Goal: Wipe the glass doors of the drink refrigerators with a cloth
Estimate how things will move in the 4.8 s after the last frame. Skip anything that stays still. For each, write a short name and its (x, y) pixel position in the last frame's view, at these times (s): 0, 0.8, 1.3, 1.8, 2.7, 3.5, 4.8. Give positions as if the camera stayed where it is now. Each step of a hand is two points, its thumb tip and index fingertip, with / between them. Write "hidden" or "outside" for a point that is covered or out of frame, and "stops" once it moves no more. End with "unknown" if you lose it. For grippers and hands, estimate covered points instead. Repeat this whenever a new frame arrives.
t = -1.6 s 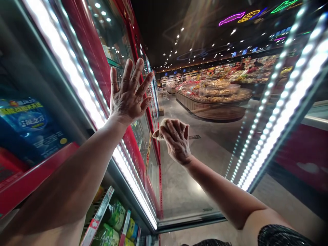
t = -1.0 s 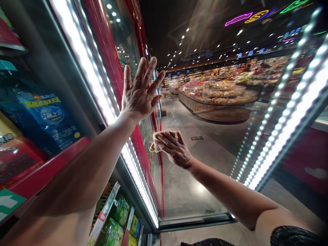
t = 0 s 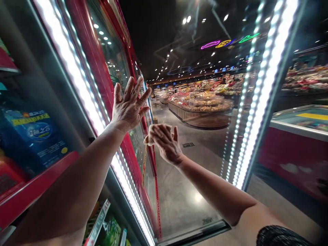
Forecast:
beige cleaning cloth: (158, 134) (188, 120) (202, 121) (221, 118) (247, 104) (250, 94) (236, 95)
left hand: (148, 107)/(154, 87) (144, 113)/(135, 89) (144, 111)/(129, 87) (143, 114)/(136, 94) (155, 123)/(147, 102) (199, 124)/(212, 104) (200, 126)/(208, 105)
right hand: (157, 142)/(148, 135) (184, 130)/(179, 119) (200, 130)/(195, 119) (218, 125)/(217, 112) (241, 110)/(244, 97) (245, 102)/(246, 89) (231, 103)/(229, 92)

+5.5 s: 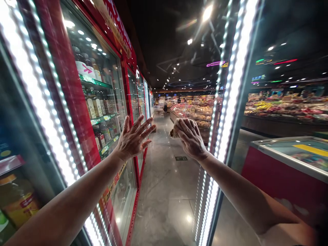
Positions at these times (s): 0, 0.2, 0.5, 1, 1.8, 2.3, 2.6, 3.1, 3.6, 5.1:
beige cleaning cloth: (180, 128) (181, 118) (169, 128) (155, 125) (128, 135) (108, 134) (96, 144) (83, 148) (80, 134) hidden
left hand: (151, 141)/(156, 125) (142, 137)/(142, 118) (132, 136)/(130, 117) (122, 139)/(121, 121) (106, 142)/(106, 123) (81, 126)/(87, 110) (64, 119)/(86, 111) (59, 119)/(83, 107) (59, 119)/(83, 107) (113, 140)/(82, 105)
right hand: (181, 133)/(174, 123) (178, 127)/(174, 115) (167, 135)/(160, 124) (155, 132)/(145, 121) (133, 140)/(119, 131) (115, 140)/(95, 130) (104, 148)/(82, 141) (87, 153)/(68, 146) (79, 145)/(62, 141) unknown

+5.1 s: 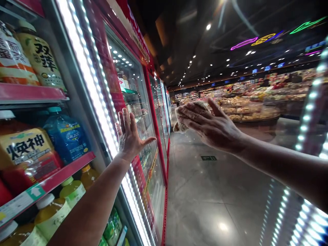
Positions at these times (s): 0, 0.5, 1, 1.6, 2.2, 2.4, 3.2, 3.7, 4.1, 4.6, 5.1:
beige cleaning cloth: hidden hidden (275, 91) (309, 97) (319, 46) (309, 62) (265, 66) (226, 79) (209, 80) (181, 95) (156, 102)
left hand: (156, 139)/(131, 110) (155, 137)/(160, 125) (175, 142)/(163, 121) (179, 141)/(178, 123) (179, 138)/(176, 121) (182, 134)/(176, 115) (181, 135)/(178, 116) (168, 133)/(162, 113) (160, 135)/(155, 116) (152, 139)/(145, 119) (149, 144)/(133, 122)

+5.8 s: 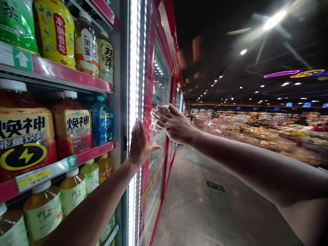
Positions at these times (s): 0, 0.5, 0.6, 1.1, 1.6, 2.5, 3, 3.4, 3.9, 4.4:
beige cleaning cloth: (160, 117) (150, 118) (151, 109) (154, 91) (162, 95) (227, 101) (257, 106) (305, 119) outside outside
left hand: (161, 146)/(140, 121) (161, 146)/(134, 119) (161, 146)/(134, 119) (160, 146)/(140, 112) (165, 142)/(148, 109) (164, 99)/(156, 90) (185, 90)/(174, 70) (186, 91)/(174, 69) (186, 91)/(172, 70) (186, 92)/(172, 71)
right hand: (161, 124)/(147, 118) (150, 121)/(142, 118) (150, 115)/(140, 112) (153, 103)/(141, 94) (164, 104)/(153, 97) (224, 112)/(210, 98) (254, 116)/(239, 100) (293, 129)/(306, 110) outside outside

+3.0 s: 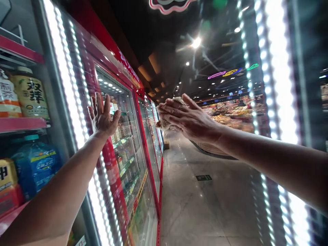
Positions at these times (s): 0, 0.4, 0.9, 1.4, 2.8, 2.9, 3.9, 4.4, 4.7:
beige cleaning cloth: (170, 114) (192, 118) (226, 97) (242, 60) (199, 89) (188, 102) (152, 93) (130, 101) (120, 104)
left hand: (122, 111)/(110, 95) (123, 111)/(109, 94) (123, 111)/(109, 95) (124, 112)/(109, 96) (122, 112)/(113, 98) (121, 112)/(114, 98) (114, 120)/(110, 103) (96, 112)/(108, 104) (92, 105)/(103, 99)
right hand: (173, 121)/(156, 113) (195, 125)/(183, 114) (221, 110)/(214, 93) (237, 75)/(235, 55) (196, 98)/(189, 85) (190, 105)/(180, 95) (152, 102)/(145, 92) (132, 110)/(118, 99) (123, 114)/(109, 106)

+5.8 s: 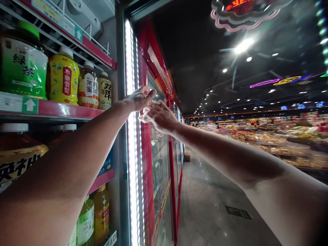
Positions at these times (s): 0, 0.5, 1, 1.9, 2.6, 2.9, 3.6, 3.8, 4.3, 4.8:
beige cleaning cloth: (149, 113) (182, 89) (213, 90) (312, 77) (320, 54) (278, 75) (230, 71) (219, 78) (199, 73) (175, 78)
left hand: (156, 89)/(149, 88) (161, 99)/(156, 95) (167, 114)/(155, 94) (167, 117)/(165, 109) (178, 126)/(161, 112) (179, 127)/(161, 115) (177, 133)/(165, 116) (175, 135)/(165, 117) (171, 136)/(165, 123) (170, 139)/(164, 126)
right hand: (152, 120)/(142, 115) (177, 99)/(170, 85) (213, 97)/(204, 84) (312, 85)/(300, 69) (317, 67)/(304, 53) (284, 77)/(270, 65) (231, 79)/(223, 67) (219, 84)/(210, 73) (198, 83)/(190, 70) (173, 87)/(167, 76)

